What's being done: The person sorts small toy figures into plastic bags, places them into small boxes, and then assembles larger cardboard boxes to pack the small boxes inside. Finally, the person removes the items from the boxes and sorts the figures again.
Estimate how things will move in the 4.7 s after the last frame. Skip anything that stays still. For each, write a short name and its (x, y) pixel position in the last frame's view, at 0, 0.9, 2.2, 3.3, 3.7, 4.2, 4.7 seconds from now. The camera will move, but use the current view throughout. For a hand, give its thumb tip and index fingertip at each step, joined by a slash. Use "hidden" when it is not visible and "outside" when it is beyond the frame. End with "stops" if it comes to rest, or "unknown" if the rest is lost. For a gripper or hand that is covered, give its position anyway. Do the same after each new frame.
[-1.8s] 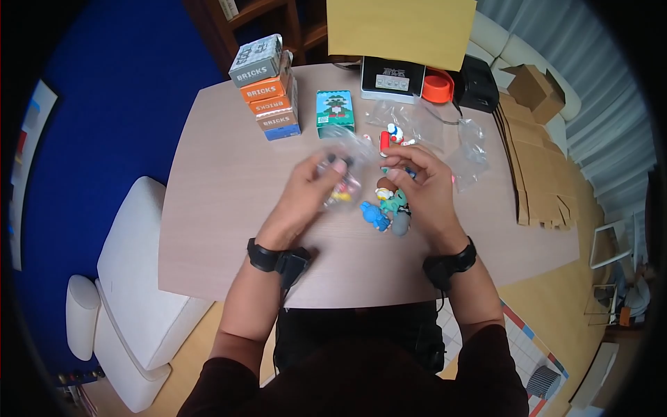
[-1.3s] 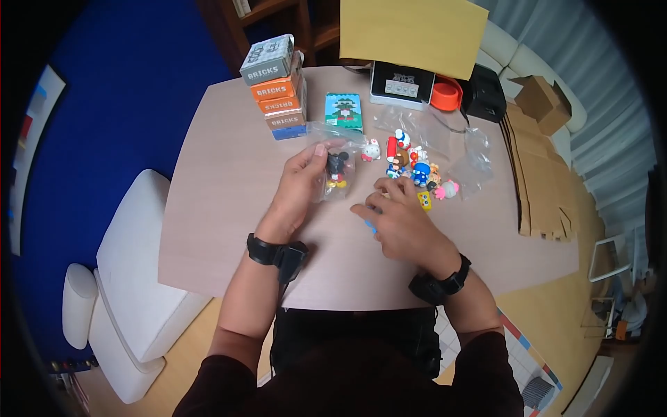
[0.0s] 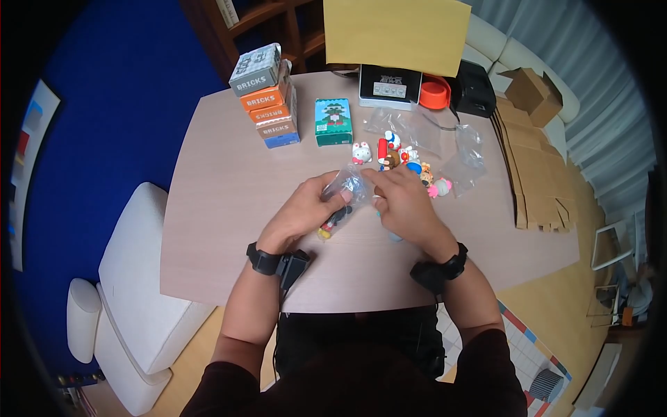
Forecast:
clear plastic bag with Mickey figure: (342, 200) (318, 173) (343, 208) (343, 219) (344, 216) (357, 192) (361, 201)
light blue toy figure: hidden (355, 184) (373, 186) (346, 208) (345, 212) (346, 186) (347, 201)
left hand: (350, 196)/(350, 187) (325, 171)/(326, 154) (357, 204)/(358, 181) (356, 182)/(371, 179) (354, 180)/(371, 173) (368, 199)/(364, 174) (372, 205)/(369, 181)
right hand: (375, 203)/(367, 176) (362, 203)/(360, 196) (385, 175)/(379, 170) (360, 200)/(361, 187) (365, 200)/(366, 187) (384, 182)/(382, 163) (378, 189)/(376, 170)

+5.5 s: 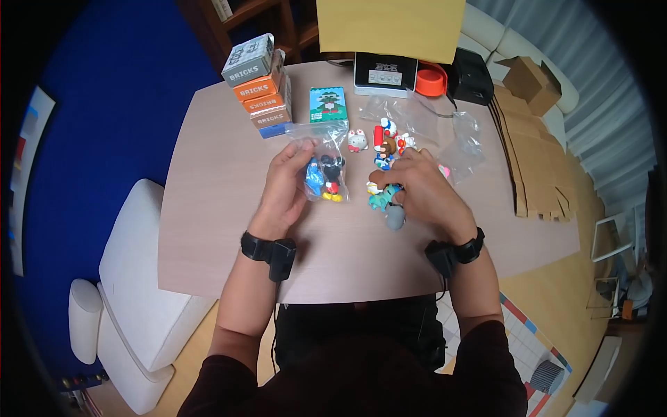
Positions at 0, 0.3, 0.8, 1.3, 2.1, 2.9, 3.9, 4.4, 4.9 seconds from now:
clear plastic bag with Mickey figure: (322, 165) (336, 178) (349, 193) (354, 201) (352, 206) (373, 198) (358, 186) (354, 192) (357, 186)
light blue toy figure: (314, 178) (323, 187) (332, 208) (342, 215) (343, 220) (364, 214) (345, 188) (341, 194) (346, 188)
teal pony figure: (385, 197) (385, 175) (387, 160) (365, 173) (357, 198) (364, 191) (365, 170) (364, 173) (368, 168)
gray and white BRICKS box: (249, 59) (249, 59) (249, 59) (249, 59) (249, 59) (249, 59) (249, 59) (249, 59) (260, 44)
left hand: (307, 142)/(319, 141) (322, 151)/(336, 157) (353, 185)/(349, 172) (362, 190)/(364, 166) (363, 185)/(369, 164) (357, 175)/(362, 178) (365, 198)/(358, 169) (303, 134)/(295, 114) (279, 58)/(239, 32)
right hand: (402, 196)/(379, 186) (403, 181)/(390, 165) (403, 169)/(395, 153) (388, 181)/(376, 166) (376, 192)/(361, 176) (398, 174)/(383, 158) (374, 178)/(371, 159) (367, 180)/(361, 174) (372, 175)/(366, 165)

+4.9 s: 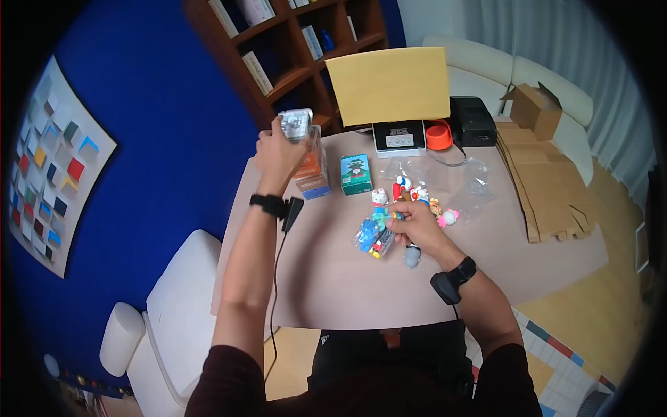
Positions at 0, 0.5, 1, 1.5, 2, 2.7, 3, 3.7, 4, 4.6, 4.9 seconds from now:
clear plastic bag with Mickey figure: (375, 232) (395, 218) (380, 229) (393, 224) (405, 195) (401, 183) (400, 193) (394, 198) (396, 198) hidden hidden
light blue toy figure: (367, 235) (386, 224) (372, 237) (386, 230) (396, 193) (391, 178) (390, 187) hidden hidden hidden hidden
teal pony figure: (381, 217) (401, 204) (385, 219) (400, 208) (416, 185) (414, 176) (411, 185) (395, 196) (396, 197) hidden hidden
gray and white BRICKS box: (295, 125) (367, 189) (363, 201) (356, 202) (360, 206) (364, 209) (358, 205) (365, 208) stops
left hand: (309, 137)/(278, 117) (360, 221)/(351, 176) (361, 227)/(356, 190) (345, 226)/(353, 189) (345, 231)/(362, 195) (350, 233)/(370, 199) (346, 229)/(359, 192) (355, 233)/(369, 195) (356, 232)/(369, 196) (362, 227)/(353, 187) (370, 231)/(357, 186)
right hand: (386, 222)/(383, 215) (407, 207)/(397, 196) (393, 226)/(387, 213) (403, 213)/(398, 208) (414, 192)/(418, 186) (417, 183)/(416, 180) (412, 194)/(415, 184) (401, 205)/(400, 192) (409, 205)/(407, 193) (401, 211)/(396, 194) (399, 213)/(392, 186)

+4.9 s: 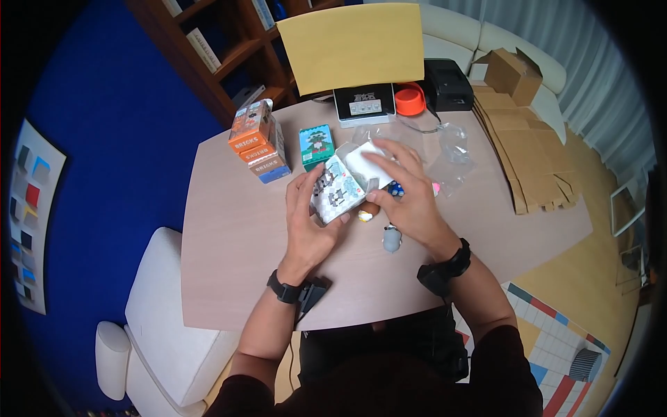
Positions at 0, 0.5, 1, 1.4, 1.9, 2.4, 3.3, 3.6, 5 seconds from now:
gray and white BRICKS box: (338, 189) (345, 202) (342, 198) (344, 198) (342, 201) (351, 193) (310, 125) (315, 130) (311, 134)
left hand: (342, 217)/(322, 166) (350, 232)/(340, 170) (356, 221)/(335, 170) (358, 224)/(333, 167) (357, 226)/(344, 174) (364, 236)/(351, 176) (327, 141)/(309, 120) (320, 149)/(313, 133) (307, 186)/(318, 184)
right hand: (376, 194)/(366, 163) (368, 222)/(349, 177) (359, 212)/(348, 168) (361, 201)/(354, 167) (365, 200)/(356, 169) (371, 188)/(364, 161) (410, 163)/(408, 144) (410, 173)/(396, 157) (360, 213)/(350, 215)

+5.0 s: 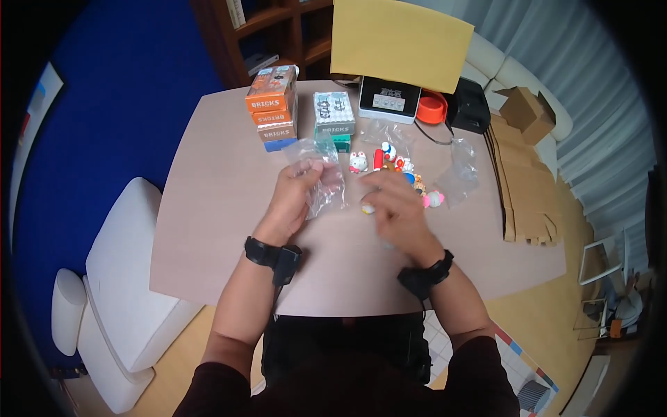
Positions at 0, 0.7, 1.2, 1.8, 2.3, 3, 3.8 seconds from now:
clear plastic bag: (323, 179) (334, 186) (357, 213) (363, 221) (351, 225) (336, 197) (353, 206)
white, yellow and brown toy figure: (368, 205) (377, 184) (382, 181) (369, 195) (358, 213) (328, 213) (339, 230)
gray toy figure: (390, 239) (390, 239) (390, 239) (390, 239) (390, 239) (390, 239) (388, 184)
left hand: (322, 164)/(332, 165) (344, 185)/(339, 169) (364, 226)/(363, 209) (370, 206)/(375, 199) (361, 191)/(369, 190) (323, 153)/(339, 145) (366, 215)/(369, 179)
right hand: (374, 204)/(365, 204) (382, 195)/(372, 175) (389, 187)/(381, 165) (376, 194)/(374, 181) (370, 202)/(368, 194) (401, 237)/(384, 227) (396, 187)/(395, 167)

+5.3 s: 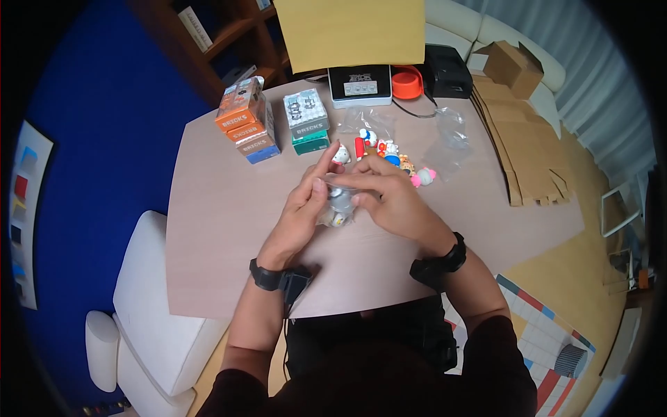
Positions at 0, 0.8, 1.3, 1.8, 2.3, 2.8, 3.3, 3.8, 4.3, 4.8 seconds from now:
clear plastic bag: (338, 201) (330, 192) (338, 200) (341, 202) (345, 212) (349, 215) (352, 217) (347, 215) (343, 201) (357, 196)
white, yellow and brown toy figure: (338, 219) (331, 213) (330, 220) (330, 223) (337, 235) (337, 235) (341, 236) (337, 234) (336, 220) hidden
gray toy figure: (338, 198) (332, 199) (334, 208) (335, 214) (340, 222) (344, 224) (349, 225) (347, 225) hidden hidden
blue and white toy figure: (392, 160) (392, 160) (389, 170) (396, 144) (368, 177) (366, 178) (360, 194) (352, 204) (347, 198) (355, 193)
left hand: (323, 175)/(333, 147) (323, 174)/(336, 186) (332, 182)/(339, 189) (343, 196)/(340, 181) (347, 195)/(350, 179) (354, 207)/(354, 181) (350, 197)/(360, 194) (343, 186)/(358, 176) (331, 177)/(344, 157) (363, 217)/(364, 185)
right hand: (357, 199)/(336, 179) (423, 137)/(417, 129) (398, 176)/(384, 158) (408, 153)/(392, 137) (380, 166)/(368, 155) (380, 170)/(369, 161) (367, 190)/(359, 174) (362, 197)/(350, 185) (362, 197)/(357, 185) (372, 176)/(369, 164)

